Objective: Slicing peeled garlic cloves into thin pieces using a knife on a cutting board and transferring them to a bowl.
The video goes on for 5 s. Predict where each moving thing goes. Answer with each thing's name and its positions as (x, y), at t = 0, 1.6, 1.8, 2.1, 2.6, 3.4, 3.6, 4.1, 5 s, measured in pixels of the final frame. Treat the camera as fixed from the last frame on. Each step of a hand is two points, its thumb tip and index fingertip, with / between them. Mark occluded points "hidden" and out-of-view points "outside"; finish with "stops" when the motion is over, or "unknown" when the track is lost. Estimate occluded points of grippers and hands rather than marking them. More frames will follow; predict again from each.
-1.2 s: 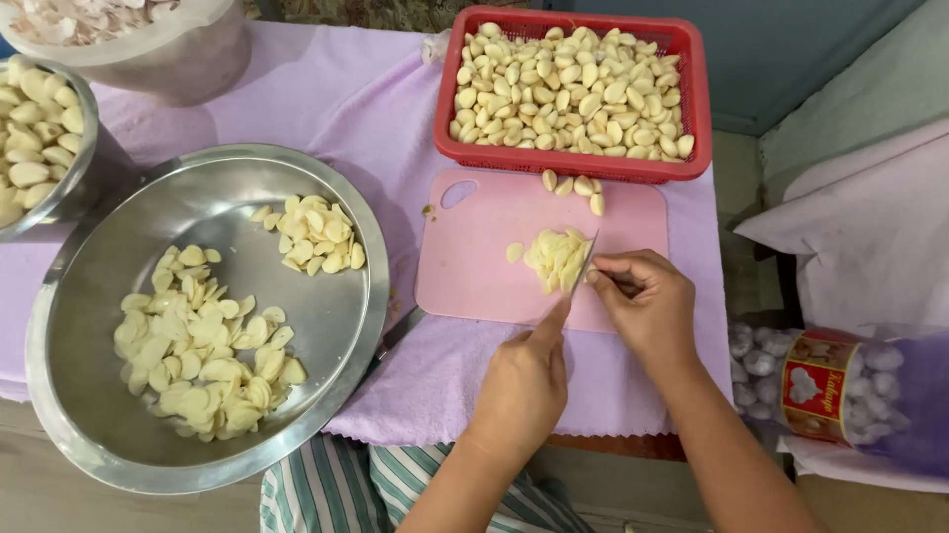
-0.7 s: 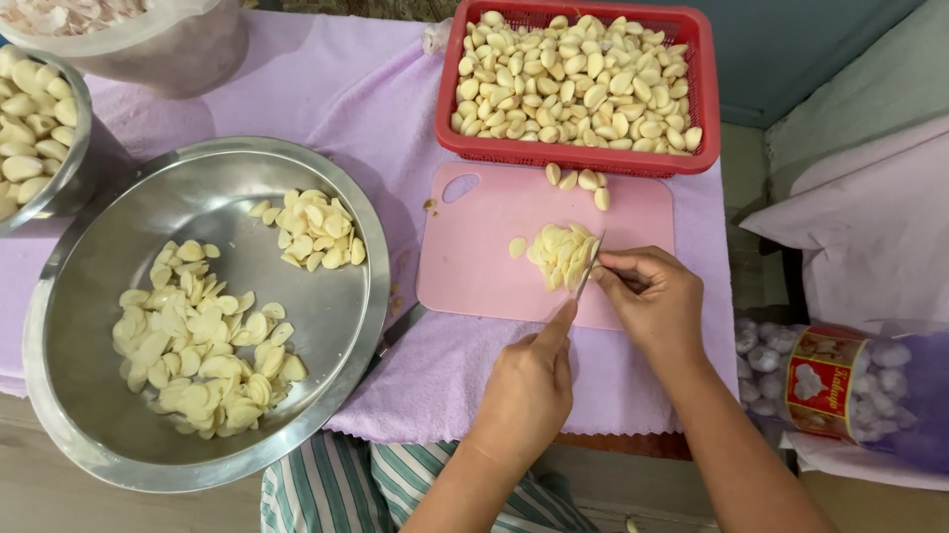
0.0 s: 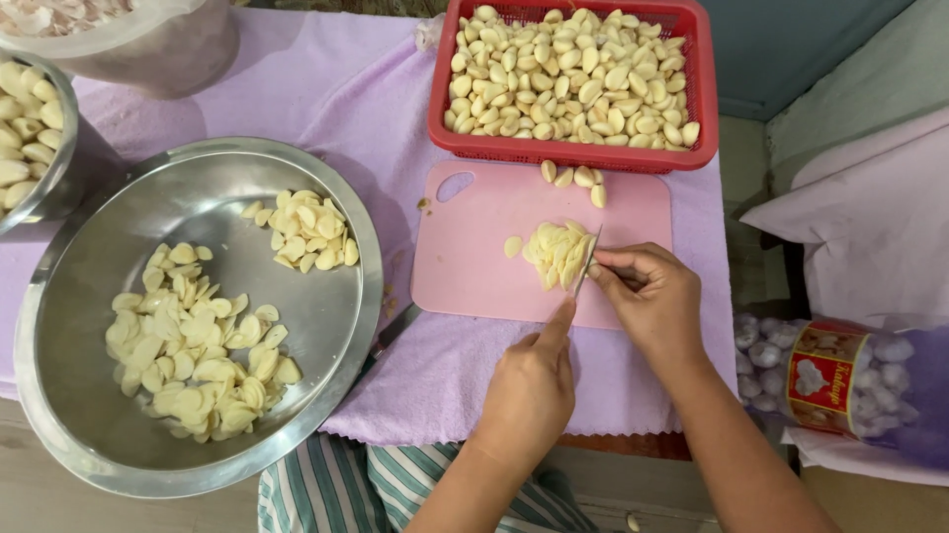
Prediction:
green-handled paring knife: (584, 269) (544, 312) (544, 312) (544, 312) (544, 312) (575, 274) stops

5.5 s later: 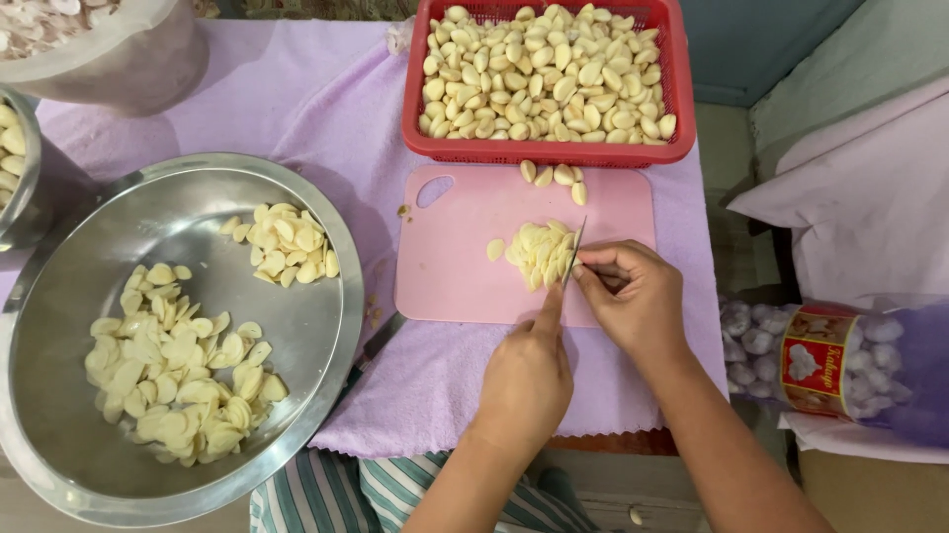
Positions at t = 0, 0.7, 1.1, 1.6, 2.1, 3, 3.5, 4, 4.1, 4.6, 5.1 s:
green-handled paring knife: (568, 269) (564, 274) (558, 298) (564, 273) stops
left hand: (552, 341)/(553, 287) (532, 365)/(545, 295) (535, 347)/(545, 299) (528, 365)/(544, 294) (540, 349)/(544, 295) (548, 349)/(551, 293) (551, 346)/(552, 294) (551, 348)/(553, 293) (552, 349)/(553, 294) (556, 340)/(557, 288) (538, 357)/(548, 293)

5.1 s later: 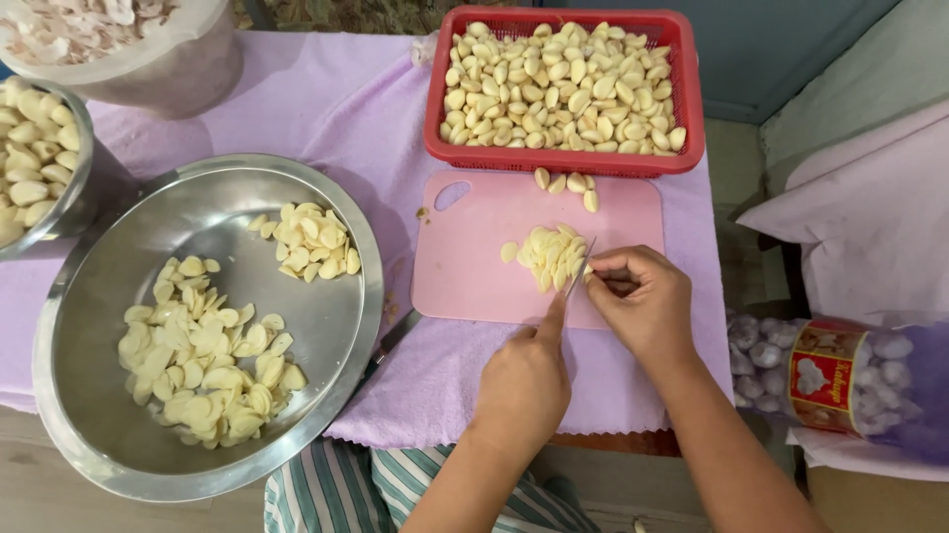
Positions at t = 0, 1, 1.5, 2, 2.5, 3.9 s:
peeled garlic clove: (587, 269) (587, 270) (586, 270) (586, 270) (586, 271) (337, 209)
left hand: (547, 357)/(558, 295) (559, 345)/(563, 293) (559, 348)/(564, 292) (559, 348)/(563, 294) (568, 339)/(570, 289) (546, 336)/(552, 333)
right hand: (592, 277)/(591, 265) (592, 278)/(590, 265) (592, 276)/(590, 265) (591, 276)/(590, 264) (590, 278)/(593, 265) (345, 219)/(335, 200)

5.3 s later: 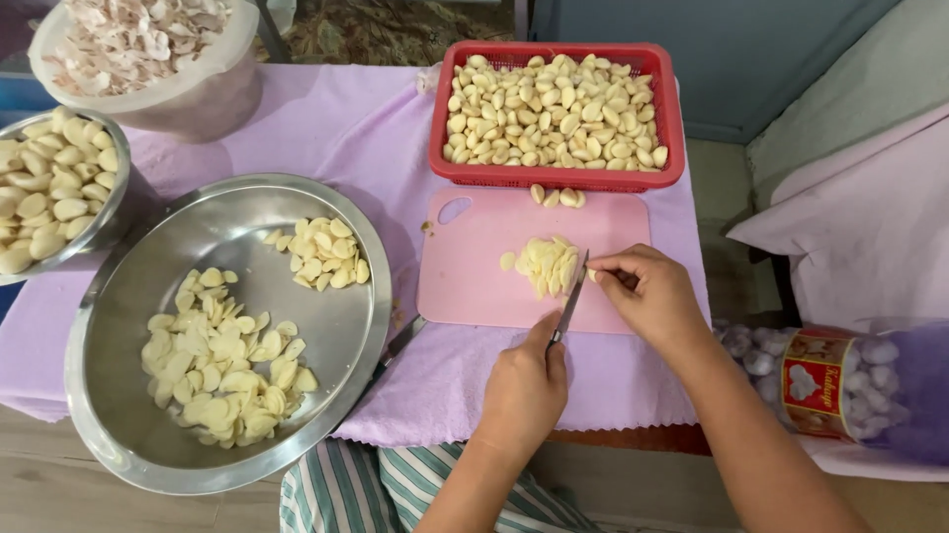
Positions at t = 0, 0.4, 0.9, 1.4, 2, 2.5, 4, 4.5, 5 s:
green-handled paring knife: (569, 302) (569, 303) (575, 296) (574, 293) (576, 289) (579, 285) (577, 289) (577, 287) (584, 278)

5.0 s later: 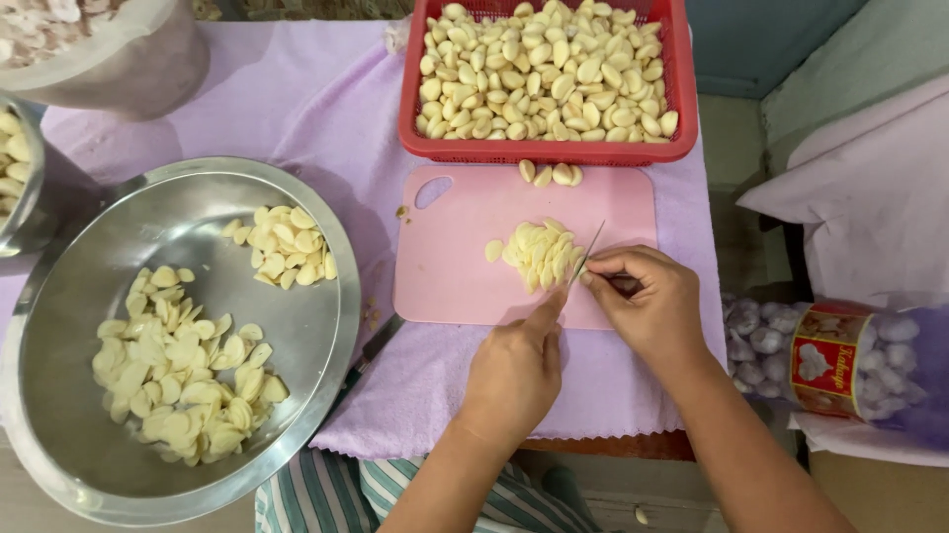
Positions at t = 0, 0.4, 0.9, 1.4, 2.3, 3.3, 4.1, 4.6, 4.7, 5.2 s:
green-handled paring knife: (578, 268) (570, 278) (573, 280) (578, 270) (573, 280) (557, 291) (565, 286) (569, 279) stops
left hand: (548, 336)/(561, 294) (536, 349)/(548, 300) (538, 353)/(550, 307) (549, 336)/(562, 292) (537, 353)/(550, 305) (528, 346)/(547, 303) (533, 348)/(549, 302) (535, 347)/(548, 301) stops

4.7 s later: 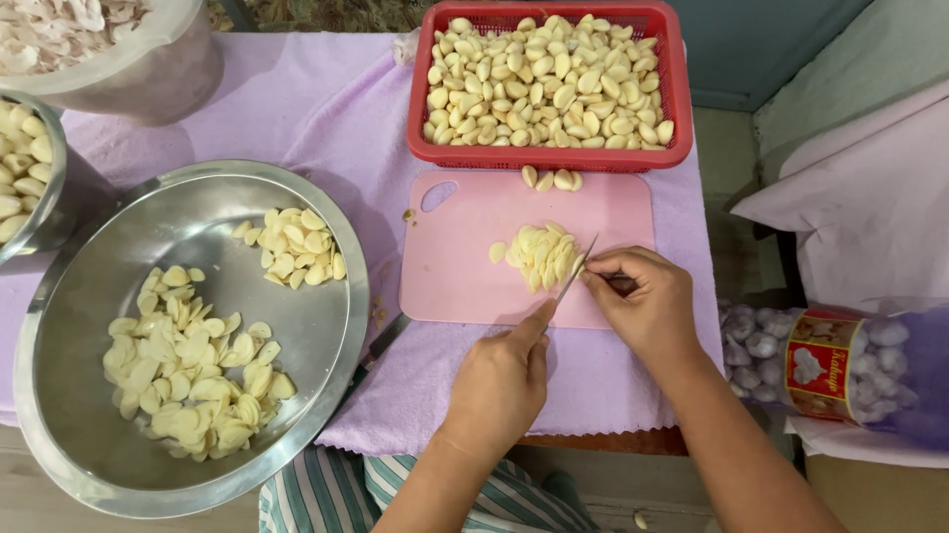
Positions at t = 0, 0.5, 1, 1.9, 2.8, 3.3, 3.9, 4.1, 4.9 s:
green-handled paring knife: (569, 281) (573, 279) (580, 267) (568, 296) (557, 288) (556, 297) (560, 287) (556, 302) (559, 288)
peeled garlic clove: (580, 269) (582, 268) (583, 273) (584, 267) (272, 225) hidden hidden hidden hidden
peeled garlic clove: (544, 181) (544, 181) (544, 181) (544, 181) (544, 181) (544, 181) (544, 181) (513, 200) (595, 265)
peeled garlic clove: (564, 179) (564, 179) (564, 179) (564, 179) (564, 179) (556, 191) (545, 205) stops
left hand: (537, 345)/(550, 302) (539, 339)/(556, 294) (556, 323)/(569, 289) (550, 351)/(561, 302) (537, 320)/(542, 321) (537, 333)/(551, 297) (541, 332)/(549, 302) (542, 327)/(551, 304) (542, 337)/(548, 304)
right hand: (585, 276)/(586, 269) (584, 275)/(586, 270) (586, 276)/(586, 267) (583, 265)/(589, 253) (284, 231)/(270, 216) (552, 194)/(533, 177) (565, 209)/(553, 195) (522, 214)/(514, 199) (602, 273)/(595, 246)

